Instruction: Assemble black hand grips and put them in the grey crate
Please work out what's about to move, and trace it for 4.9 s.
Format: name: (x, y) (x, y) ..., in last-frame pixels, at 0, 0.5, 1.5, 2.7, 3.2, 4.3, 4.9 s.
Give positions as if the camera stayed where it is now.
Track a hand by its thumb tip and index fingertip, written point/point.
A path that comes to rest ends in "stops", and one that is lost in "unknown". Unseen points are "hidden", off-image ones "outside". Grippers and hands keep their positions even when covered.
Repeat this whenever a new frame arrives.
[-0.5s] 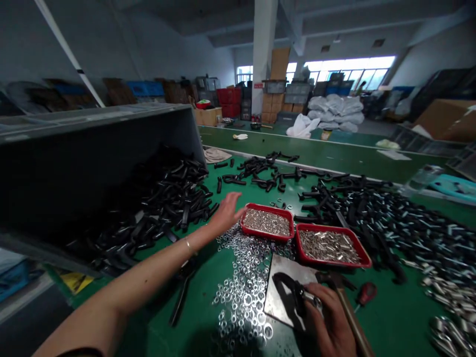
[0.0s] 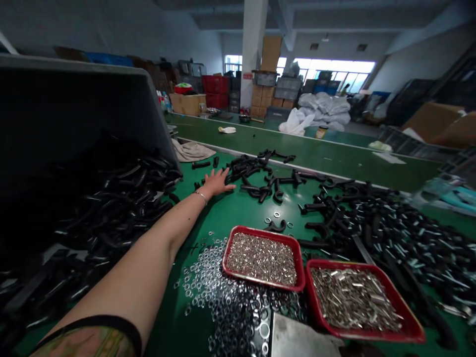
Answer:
black plastic grip handle: (224, 198) (229, 204) (193, 221) stops
left hand: (234, 186)/(227, 171) (218, 211)/(216, 210) unknown

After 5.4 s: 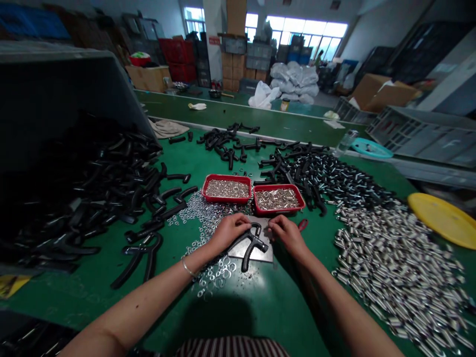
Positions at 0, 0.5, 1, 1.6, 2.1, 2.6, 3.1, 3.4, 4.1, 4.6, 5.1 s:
wooden-handled claw hammer: (305, 278) (301, 270) (298, 265) (311, 271) (293, 255) stops
red-handled screwdriver: (302, 226) (302, 226) (302, 226) (302, 226) (304, 226) (279, 219) (268, 220) (258, 217) (294, 224) (301, 231) (301, 231)
black grip handle with spring: (251, 251) (249, 251) (257, 247) (257, 246) (260, 254) (260, 249) (260, 252) (259, 254) (262, 247) stops
black plastic grip handle: (239, 241) (243, 239) (250, 232) (254, 231) (246, 243) (244, 248) (244, 250) (243, 251) (246, 248) stops
left hand: (249, 220)/(250, 220) (253, 233)/(251, 235) (253, 252)/(256, 238) (251, 245)/(257, 228) (251, 245)/(250, 234) (250, 243)/(250, 231) (250, 242)/(249, 230) (249, 242)/(250, 230) (250, 238)/(250, 226) (214, 183)/(215, 185) (216, 185)/(218, 185)
right hand: (273, 220)/(271, 221) (264, 224)/(264, 227) (288, 244)/(293, 244) (304, 261)/(303, 262) (297, 226)/(304, 231) (274, 221)/(275, 220) (261, 225)/(265, 224) (253, 224)/(256, 222) (294, 227)/(297, 228) (235, 191)/(236, 195) (232, 190)/(233, 190)

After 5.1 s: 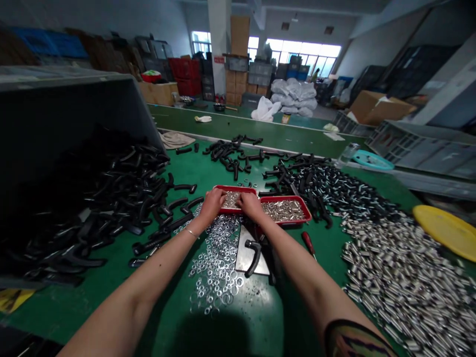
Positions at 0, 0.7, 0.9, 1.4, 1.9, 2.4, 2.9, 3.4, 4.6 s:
wooden-handled claw hammer: (305, 270) (305, 270) (305, 270) (305, 270) (305, 270) (314, 299) (304, 274) (307, 298) (314, 285)
left hand: (223, 197)/(225, 196) (263, 243)/(260, 244) (265, 244)/(261, 245) (258, 244)/(261, 243) (234, 205)/(238, 205) (226, 196)/(228, 197) (247, 212)/(248, 213) (260, 228)/(261, 230) (265, 236)/(264, 238)
right hand: (238, 201)/(239, 201) (258, 204)/(259, 202) (279, 233)/(279, 234) (267, 247)/(265, 249) (264, 247)/(262, 249) (311, 300)/(321, 304) (295, 263)/(291, 270) (303, 268)/(293, 279) (308, 276)/(301, 271)

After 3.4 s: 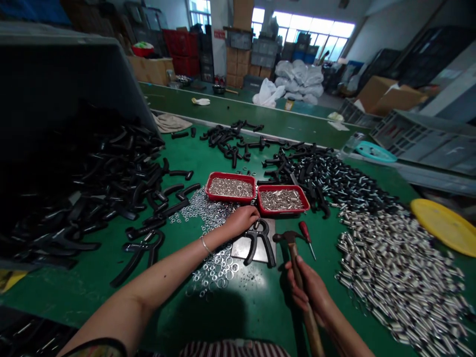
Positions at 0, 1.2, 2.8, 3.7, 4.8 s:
wooden-handled claw hammer: (301, 285) (306, 273) hidden (293, 281) (293, 281)
black grip handle with spring: (267, 246) (267, 254) (136, 258) hidden (148, 258)
black plastic grip handle: (252, 247) (250, 251) (124, 256) hidden hidden
silver coil spring: hidden hidden hidden (342, 234) (267, 240)
left hand: (257, 217)/(259, 219) (262, 224)/(261, 226) (129, 254)/(126, 252) unknown
right hand: (299, 256)/(288, 266) (304, 263)/(296, 259) unknown

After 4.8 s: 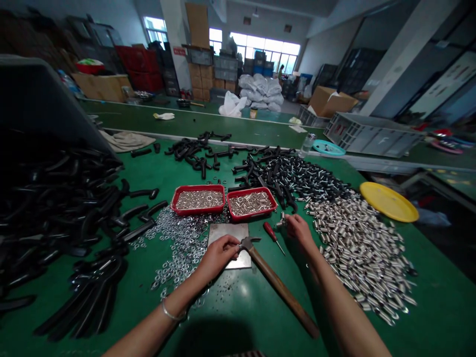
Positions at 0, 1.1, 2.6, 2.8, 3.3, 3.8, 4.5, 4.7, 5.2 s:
black plastic grip handle: (155, 209) (155, 209) (157, 200) (157, 193) (238, 261) (233, 249) (203, 251) (179, 254) (199, 240)
silver coil spring: (237, 246) (244, 248) (239, 259) (258, 241) (251, 230) (252, 243) (195, 230) (169, 232) (185, 226)
left hand: (241, 247)/(239, 246) (242, 247)/(240, 245) (162, 202)/(156, 204) (158, 193)/(152, 193) (245, 258)/(246, 251) (235, 249)/(235, 237) (206, 236)/(209, 240) (178, 232)/(181, 237) (192, 223)/(198, 225)
right hand: (286, 215)/(291, 223) (256, 245)/(256, 244) (240, 258)/(240, 253) (255, 246)/(258, 242) (249, 228)/(252, 225) (253, 244)/(255, 241) (233, 234)/(231, 236) (219, 221)/(216, 223) (224, 225)/(221, 226)

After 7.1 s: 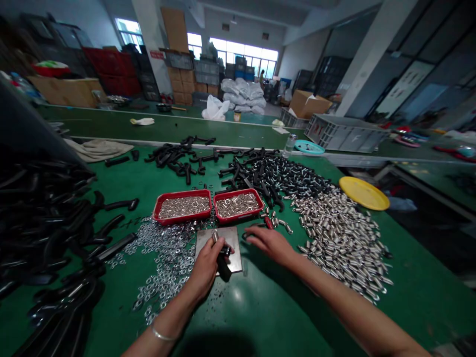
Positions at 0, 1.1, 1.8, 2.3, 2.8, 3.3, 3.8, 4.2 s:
wooden-handled claw hammer: (286, 260) (276, 255) (278, 260) stops
black plastic grip handle: (223, 263) (223, 263) (222, 268) (227, 262) (222, 264) (224, 272) (216, 261) (215, 248)
silver coil spring: (216, 236) (213, 238) (219, 242) (220, 251) (215, 243) (220, 252) (227, 237) (231, 239)
left hand: (224, 238)/(226, 244) (219, 237)/(222, 244) (225, 246)/(226, 251) (223, 254)/(222, 256) (220, 247)/(224, 246) (221, 250)/(222, 252) (230, 246)/(226, 246) (229, 206)/(229, 209)
right hand: (253, 239)/(248, 231) (259, 239)/(260, 233) (240, 268)/(233, 262) (227, 253)/(223, 276) (222, 264)/(226, 271) (226, 260)/(223, 276) (225, 265)/(226, 261) (279, 255)/(271, 247)

